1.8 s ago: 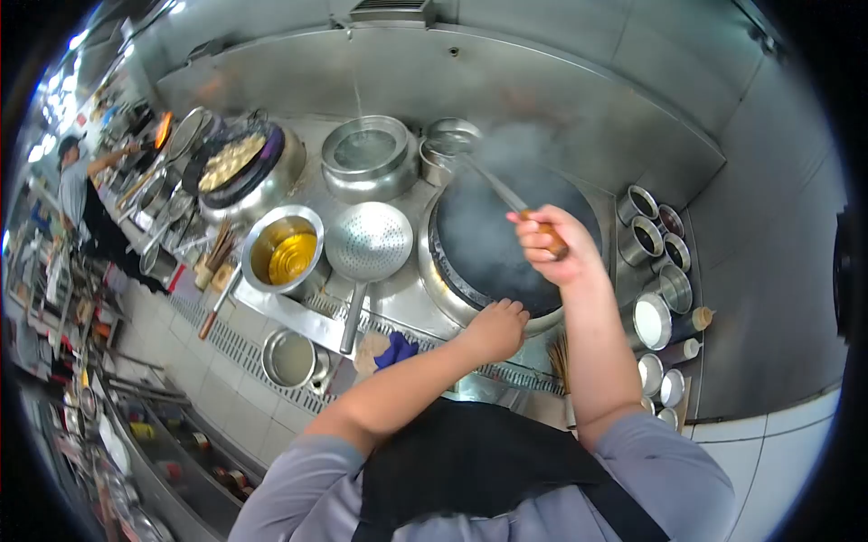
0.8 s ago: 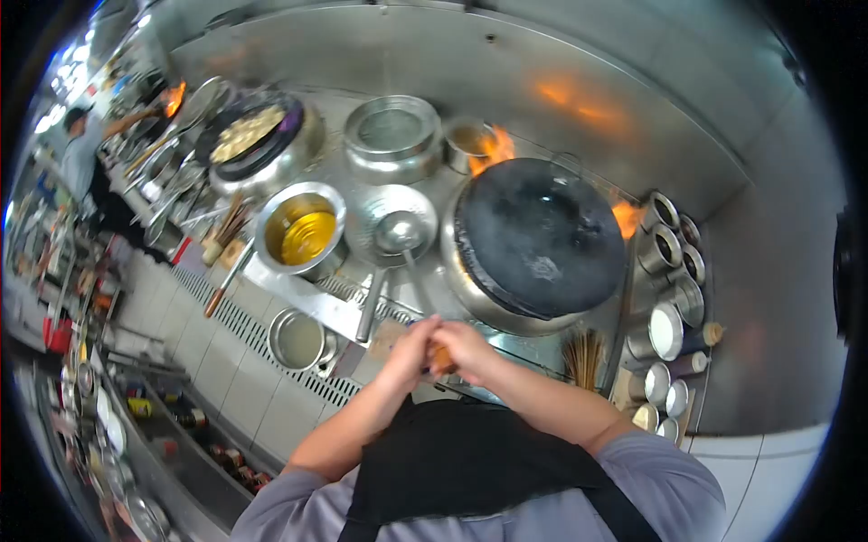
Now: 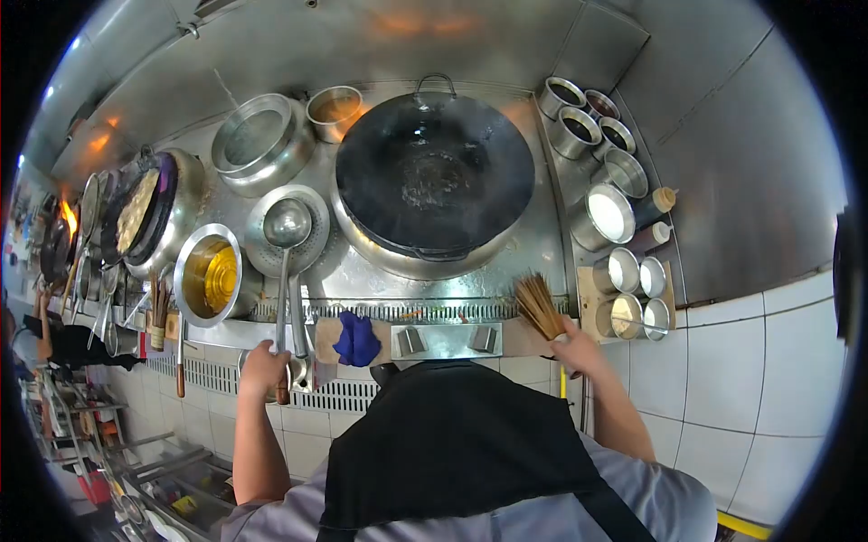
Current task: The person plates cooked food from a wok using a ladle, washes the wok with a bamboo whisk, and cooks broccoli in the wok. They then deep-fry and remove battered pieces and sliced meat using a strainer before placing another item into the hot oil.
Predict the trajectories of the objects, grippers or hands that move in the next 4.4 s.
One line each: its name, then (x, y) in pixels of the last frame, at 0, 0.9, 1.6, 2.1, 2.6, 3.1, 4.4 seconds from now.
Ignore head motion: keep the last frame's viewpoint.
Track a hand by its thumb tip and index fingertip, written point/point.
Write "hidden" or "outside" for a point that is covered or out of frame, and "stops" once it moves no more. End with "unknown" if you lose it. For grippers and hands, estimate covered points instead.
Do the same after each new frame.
black wok: (434, 173) (431, 173) (428, 170) (427, 171) (442, 206) (418, 151) (419, 174)
bamboo whisk: (544, 312) (427, 153) (474, 134) (401, 186) (588, 260) (603, 263) (539, 284)
left hand: (287, 352)/(268, 340) (447, 281)/(450, 248) (446, 289)/(447, 249) (448, 280)/(446, 259) (476, 311)/(457, 315) (453, 217)/(424, 232) (298, 380)/(290, 379)
right hand: (553, 346)/(562, 312) (445, 171)/(448, 171) (493, 176)/(498, 175) (430, 204)/(430, 189) (637, 295)/(623, 255) (614, 327)/(617, 300) (349, 369)/(342, 360)

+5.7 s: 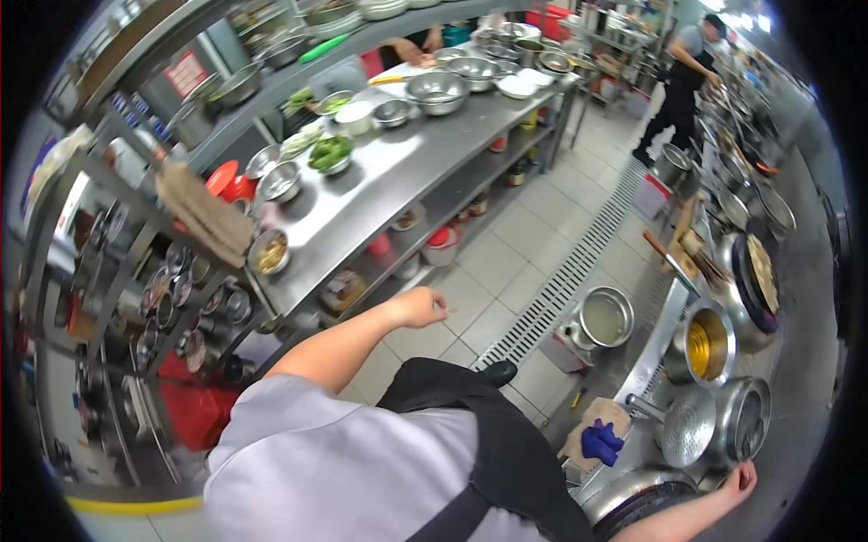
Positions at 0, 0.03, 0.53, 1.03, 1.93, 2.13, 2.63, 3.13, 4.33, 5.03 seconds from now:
steel ladle with wooden handle: (747, 444) (750, 446) hidden hidden outside outside (730, 460) (736, 442) (739, 456) (730, 477)
small steel bowl: (332, 160) (332, 160) (332, 160) (432, 268) outside outside (656, 352) (362, 186) hidden hidden
broccoli florets: (330, 152) (330, 152) (330, 152) (437, 282) (644, 537) outside stops

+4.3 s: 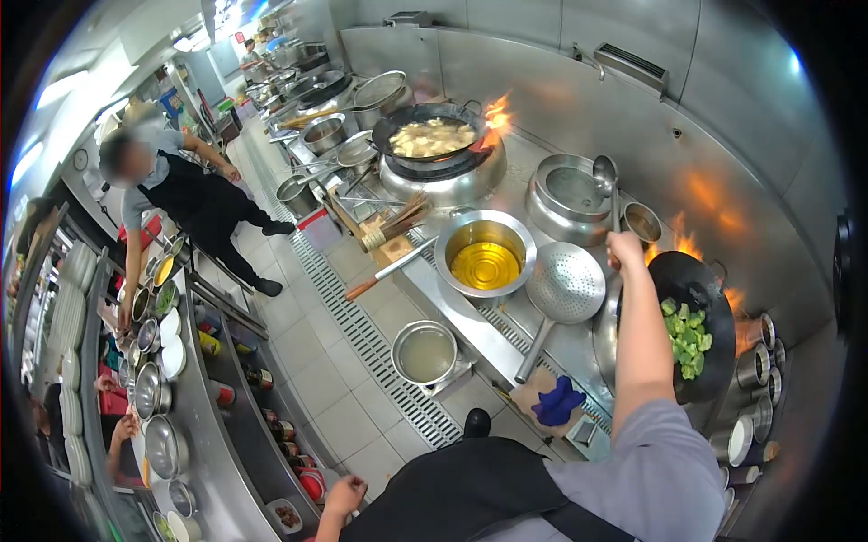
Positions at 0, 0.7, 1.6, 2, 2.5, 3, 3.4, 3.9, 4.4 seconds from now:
steel ladle with wooden handle: (613, 206) (634, 229) (619, 213) (582, 208) (671, 280) (721, 364) (703, 378) (580, 341) (548, 329)
left hand: (362, 483)/(358, 484) (318, 434)/(314, 435) (325, 402)/(323, 404) (325, 396)/(326, 400) (602, 373)/(614, 362) (667, 407)/(662, 396) (668, 401)/(662, 394) (443, 381)/(451, 370) (268, 397)/(269, 391)
right hand: (609, 241)/(610, 246) (646, 244)/(628, 236) (612, 242)/(613, 244) (597, 215)/(593, 217) (689, 311)/(677, 303) (691, 425)/(695, 422) (674, 443)/(685, 433) (551, 395)/(551, 396) (490, 353)/(508, 352)

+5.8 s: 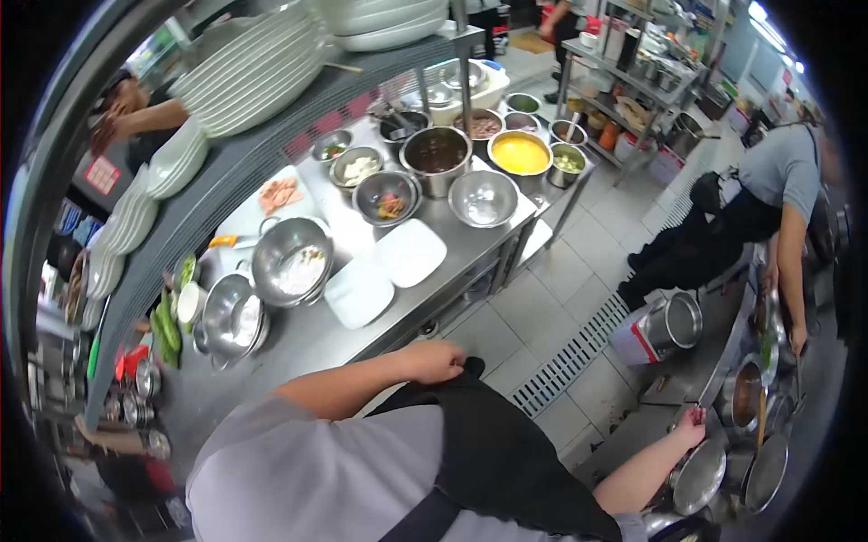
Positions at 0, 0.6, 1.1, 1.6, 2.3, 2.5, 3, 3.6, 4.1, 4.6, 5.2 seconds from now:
wire mesh strainer with metal handle: (708, 386) outside outside outside outside outside outside outside outside outside hidden
left hand: (459, 370)/(459, 363) (565, 359)/(565, 355) (592, 401)/(593, 395) (584, 425)/(582, 417) (610, 379)/(609, 374) (605, 360)/(603, 356) (562, 325)/(558, 323) (565, 335)/(570, 334) (562, 337)/(565, 335) (576, 339)/(577, 336) (573, 328)/(570, 322)
right hand: (704, 423)/(702, 411) outside outside outside outside outside outside outside unknown

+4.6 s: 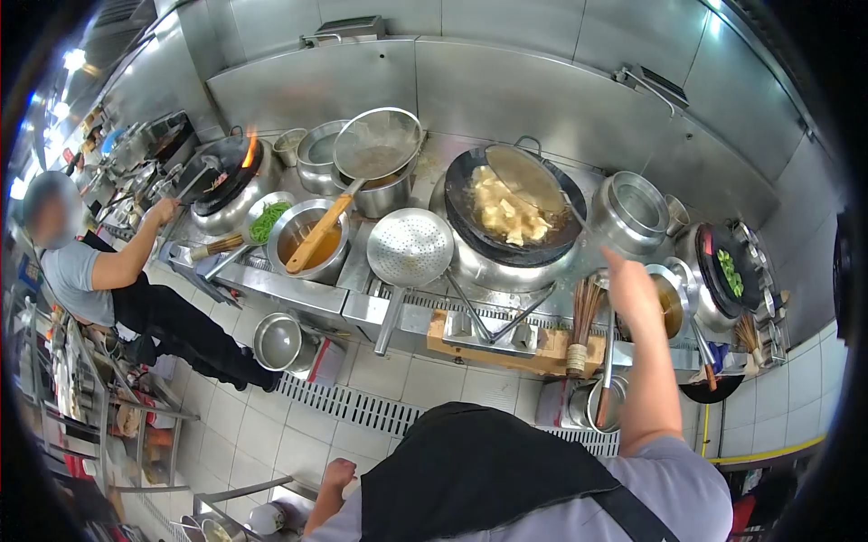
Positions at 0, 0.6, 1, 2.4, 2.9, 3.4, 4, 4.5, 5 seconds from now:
wire mesh strainer with metal handle: (529, 182) (562, 160) (554, 181) (545, 190) (506, 190) (575, 168) (517, 173) (576, 162) (515, 219)
left hand: (356, 472)/(352, 470) (348, 480)/(345, 482) (352, 493)/(349, 498) (535, 306)/(533, 298) (386, 441)/(381, 441) (348, 496)/(344, 494) (337, 460)/(334, 457) (342, 471)/(338, 467) (347, 488)/(344, 490)
right hand: (615, 272)/(607, 253) (622, 250)/(619, 234) (583, 251)/(580, 244) (624, 280)/(616, 266) (590, 263)/(580, 246) (621, 238)/(617, 226) (588, 260)/(583, 245) (631, 226)/(629, 218) (583, 260)/(585, 260)

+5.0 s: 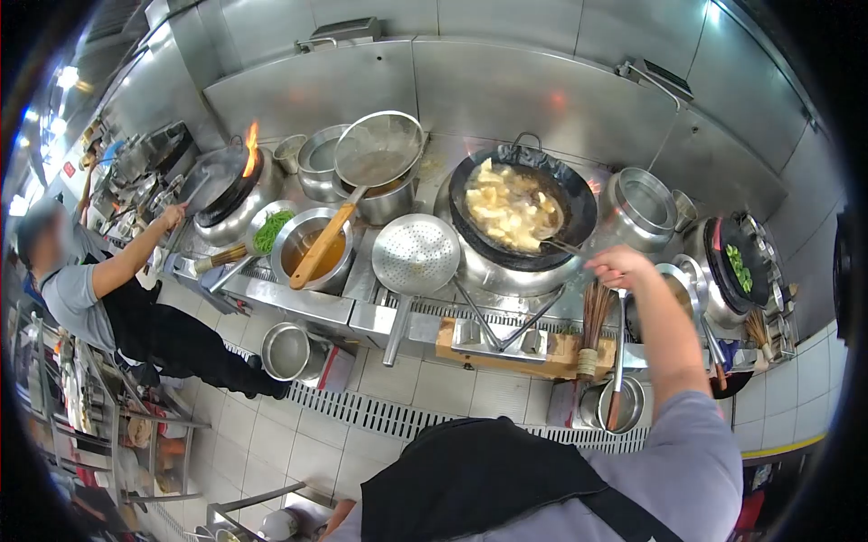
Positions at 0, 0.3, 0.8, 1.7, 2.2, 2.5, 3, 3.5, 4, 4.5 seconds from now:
wire mesh strainer with metal handle: (522, 224) (527, 206) (554, 214) (518, 203) (531, 206) (562, 176) (574, 143) (585, 195) (515, 204) (557, 200)
perforated steel skimmer: (415, 257) (415, 257) (415, 257) (415, 265) (404, 255) (427, 215) (520, 194) (471, 166) (427, 197) (412, 258)
left hand: (359, 496)/(357, 498) (362, 481)/(359, 482) (388, 477)/(385, 479) (398, 328)/(406, 337) (394, 349)/(389, 348) (419, 313)/(413, 312) (520, 253)/(518, 256) (464, 240)/(463, 240) (422, 287)/(422, 281) (408, 347)/(408, 342)
right hand: (592, 265)/(595, 264) (562, 263)/(569, 262) (602, 280)/(607, 279) (566, 278)/(569, 280) (576, 287)/(580, 291) (605, 280)/(604, 283) (621, 263)/(626, 255) (629, 255)/(631, 257) (555, 272)/(559, 271) (612, 266)/(617, 268)

